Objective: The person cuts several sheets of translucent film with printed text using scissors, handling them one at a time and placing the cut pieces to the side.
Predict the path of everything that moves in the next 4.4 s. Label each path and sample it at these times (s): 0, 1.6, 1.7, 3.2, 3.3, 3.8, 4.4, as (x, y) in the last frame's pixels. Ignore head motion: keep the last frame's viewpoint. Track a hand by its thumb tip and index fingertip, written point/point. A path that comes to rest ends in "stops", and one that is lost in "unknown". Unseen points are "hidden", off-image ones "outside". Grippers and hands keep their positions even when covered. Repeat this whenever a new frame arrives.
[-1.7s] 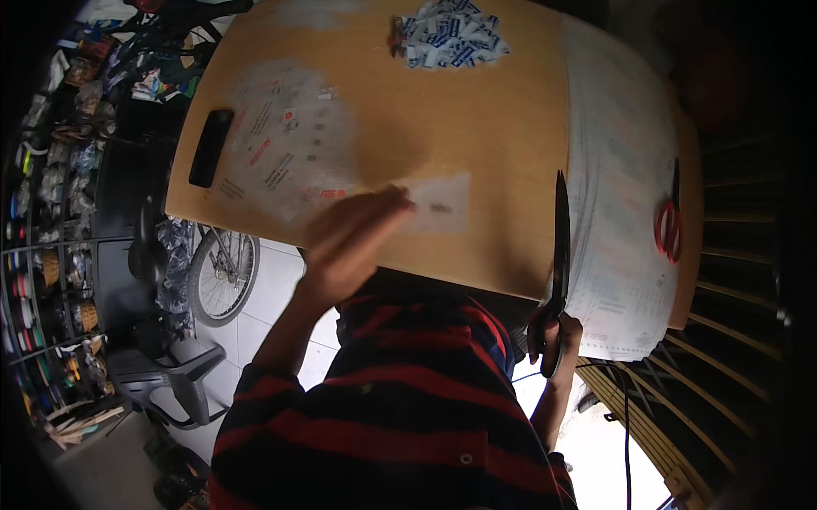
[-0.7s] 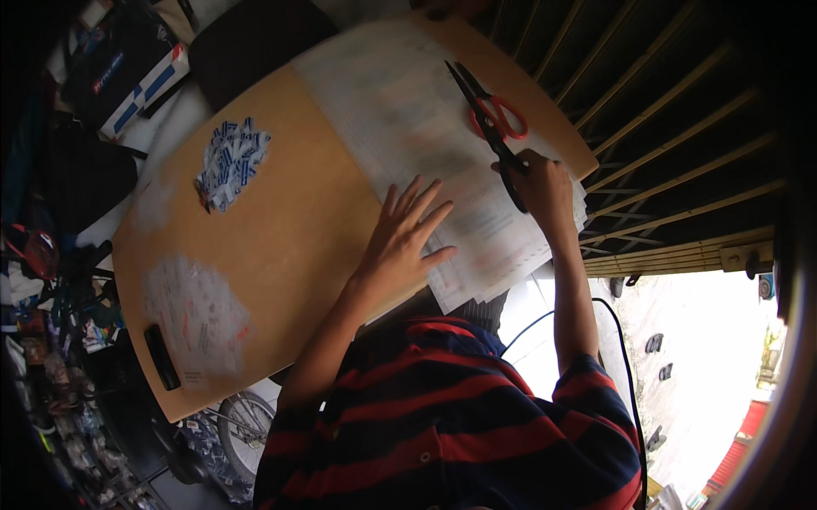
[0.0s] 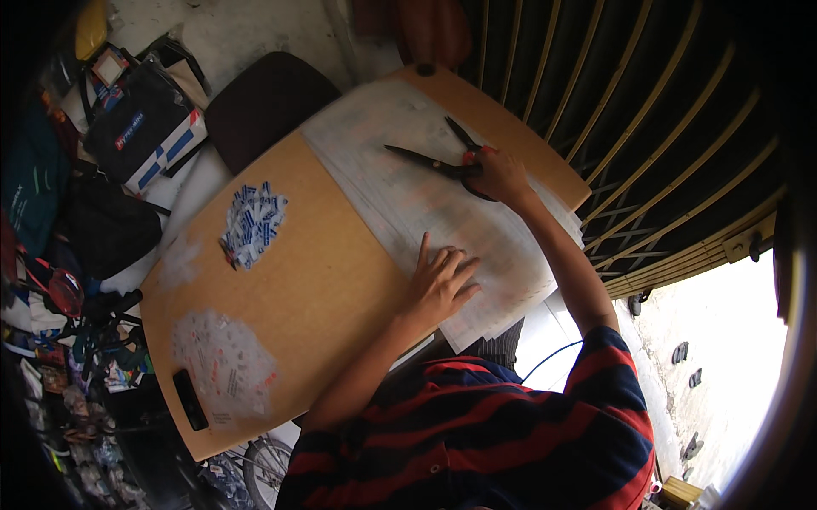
large black scissors: (447, 168) (467, 286) (464, 283) (474, 368) (470, 367) (459, 362) (461, 356)
large translucent printed film sheet: (434, 204) (338, 297) (342, 293) (347, 284) (348, 285) (349, 290) (345, 293)
left hand: (474, 291)/(476, 264) (307, 304)/(292, 273) (304, 298)/(290, 267) (370, 368)/(376, 347) (378, 374)/(386, 353) stops
right hand: (470, 180)/(475, 169) (474, 321)/(468, 302) (470, 320)/(468, 303) (491, 408)/(493, 392) (486, 408)/(489, 390) (475, 401)/(488, 387) (478, 393)/(492, 381)

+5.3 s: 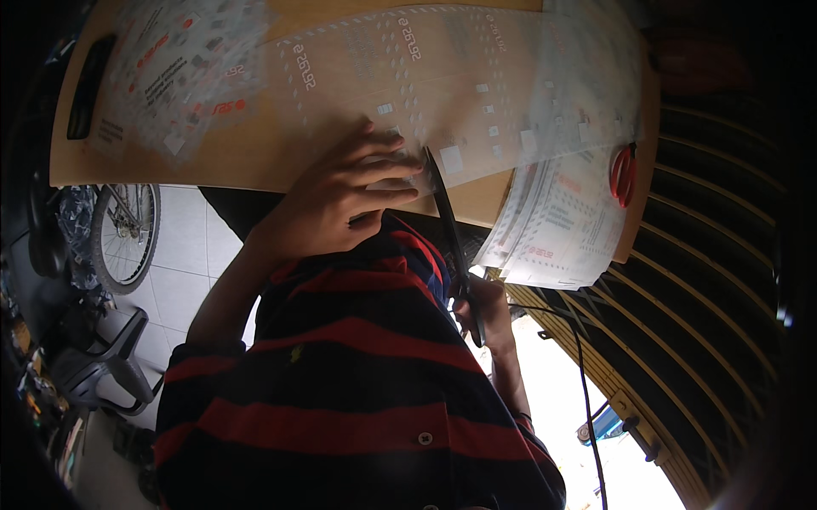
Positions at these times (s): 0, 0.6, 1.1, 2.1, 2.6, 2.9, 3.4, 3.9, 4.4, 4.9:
large black scissors: (457, 250) (459, 240) (461, 231) (462, 210) (462, 195) (456, 184) (452, 170) (449, 154) (444, 128) (443, 93)
left hand: (374, 208)/(416, 201) (378, 209)/(417, 199) (380, 211)/(415, 199) (383, 210)/(416, 199) (385, 212)/(412, 199) (384, 211)/(412, 199) (383, 211)/(414, 200) (383, 210)/(421, 198) (384, 211)/(420, 198) (368, 213)/(391, 211)
right hand: (442, 309)/(456, 303) (450, 294)/(455, 289) (448, 283)/(459, 286) (457, 258)/(464, 265) (454, 238)/(460, 250) (449, 227)/(456, 242) (439, 210)/(452, 228) (438, 189)/(450, 212) (434, 156)/(447, 191) (441, 116)/(447, 159)

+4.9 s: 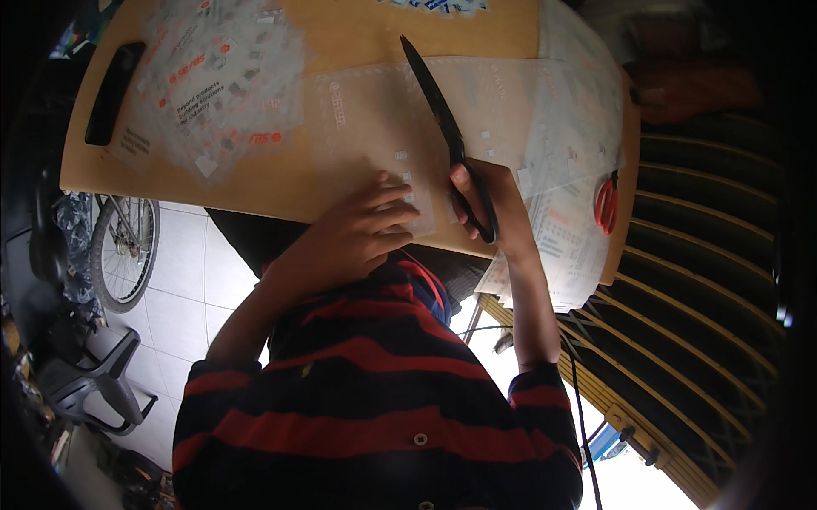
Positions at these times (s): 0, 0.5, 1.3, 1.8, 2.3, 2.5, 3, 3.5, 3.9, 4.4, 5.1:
large black scissors: (453, 140) (487, 257) (472, 278) (466, 271) (465, 267) (462, 267) (457, 264) (455, 255) (454, 251) (454, 243) (452, 231)
large translucent printed film sheet: (472, 138) (543, 138) stops
translucent printed film piece: hidden (440, 127) (444, 138) (440, 138) (440, 138) (439, 138) (438, 138) (438, 139) (439, 143) stops
left hand: (383, 245)/(403, 243) (355, 153)/(369, 161) (437, 186)/(452, 149) (435, 189)/(454, 157) (434, 191)/(447, 184) (431, 190)/(446, 184) (432, 192)/(444, 185) (435, 193)/(444, 186) (435, 197)/(444, 190) stops
right hand: (453, 162)/(453, 197) (499, 312)/(473, 310) (473, 329)/(457, 320) (460, 317)/(451, 309) (455, 310)/(452, 313) (449, 312)/(450, 313) (453, 308)/(443, 311) (450, 300)/(441, 300) (447, 296)/(441, 298) (434, 286)/(434, 285) (433, 271)/(435, 275)

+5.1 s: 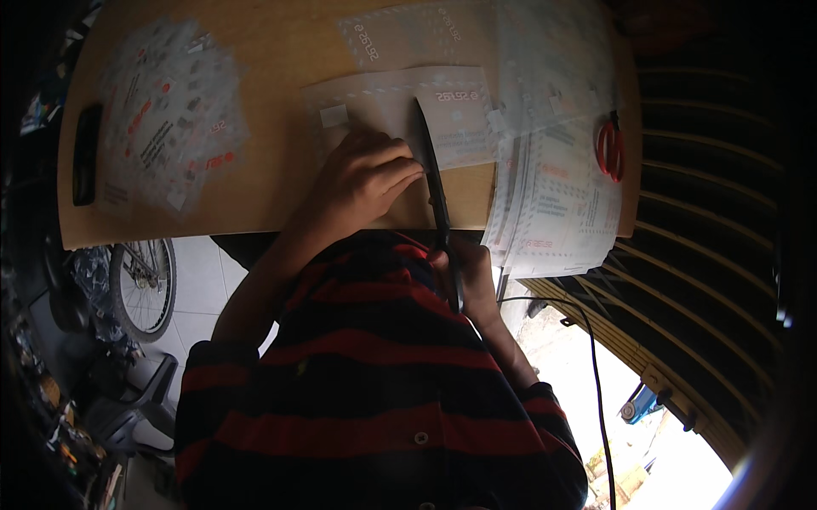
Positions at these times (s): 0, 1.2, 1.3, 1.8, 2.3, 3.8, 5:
large black scissors: (439, 207) (469, 182) (495, 188) (500, 203) (508, 221) (458, 284) (448, 266)
large translucent printed film sheet: (490, 71) (490, 71) (490, 71) (490, 71) (490, 71) (450, 128) (440, 128)
translucent printed film piece: (402, 121) (414, 112) (417, 109) (406, 186) (221, 119) (174, 134) (174, 134)
left hand: (413, 175)/(414, 172) (419, 156)/(417, 123) (454, 172)/(457, 121) (418, 232)/(444, 220) (176, 126)/(159, 104) (375, 226)/(405, 209) (379, 230)/(405, 216)
right hand: (424, 253)/(432, 256) (464, 225)/(456, 249) (487, 233)/(471, 252) (496, 243)/(474, 252) (508, 239)/(482, 244) (463, 340)/(463, 326) (442, 326)/(451, 312)

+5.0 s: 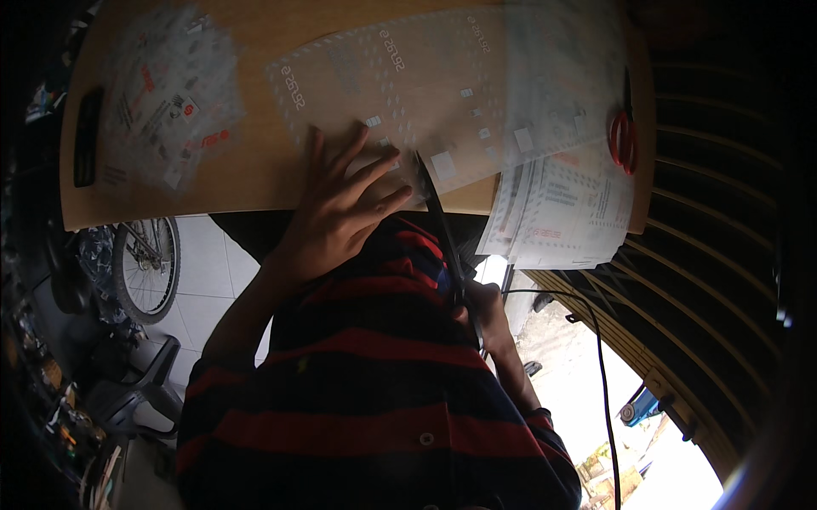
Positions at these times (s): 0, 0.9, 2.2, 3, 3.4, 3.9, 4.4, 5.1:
large black scissors: (451, 252) (451, 236) (444, 207) (441, 189) (441, 176) (438, 157) (432, 141) (432, 109)
large translucent printed film sheet: (440, 102) (439, 103) (443, 102) (444, 101) (445, 102) (446, 101) (447, 102) (492, 87)
left hand: (379, 211)/(406, 197) (381, 214)/(408, 200) (383, 214)/(408, 203) (388, 218)/(405, 201) (385, 213)/(408, 201) (385, 213)/(408, 197) (384, 210)/(406, 195) (284, 181)/(308, 156)
right hand: (441, 316)/(452, 301) (440, 296)/(457, 293) (437, 261)/(446, 264) (439, 234)/(448, 251) (438, 218)/(451, 234) (434, 189)/(444, 219) (430, 165)/(442, 204) (434, 140)/(435, 181)

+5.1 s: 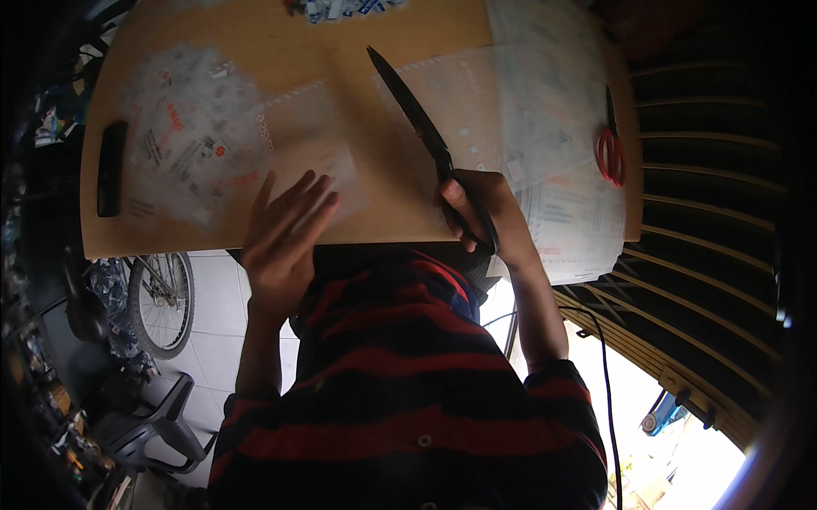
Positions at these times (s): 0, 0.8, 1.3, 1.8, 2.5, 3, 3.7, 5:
large black scissors: (438, 150) (454, 270) (442, 264) (455, 262) (457, 247) (454, 241) (447, 231) (435, 204)
translucent printed film piece: (309, 156) (377, 156) (378, 153) (380, 156) (380, 150) (380, 150) (379, 150) (381, 157)
left hand: (312, 219)/(335, 196) (327, 193)/(293, 149) (383, 210)/(392, 180) (374, 211)/(399, 188) (384, 210)/(395, 195) stops
right hand: (442, 177)/(444, 213) (468, 326)/(457, 321) (449, 317)/(453, 309) (456, 316)/(463, 305) (460, 300)/(467, 293) (452, 297)/(467, 292) (444, 285)/(458, 283) (432, 257)/(446, 250)

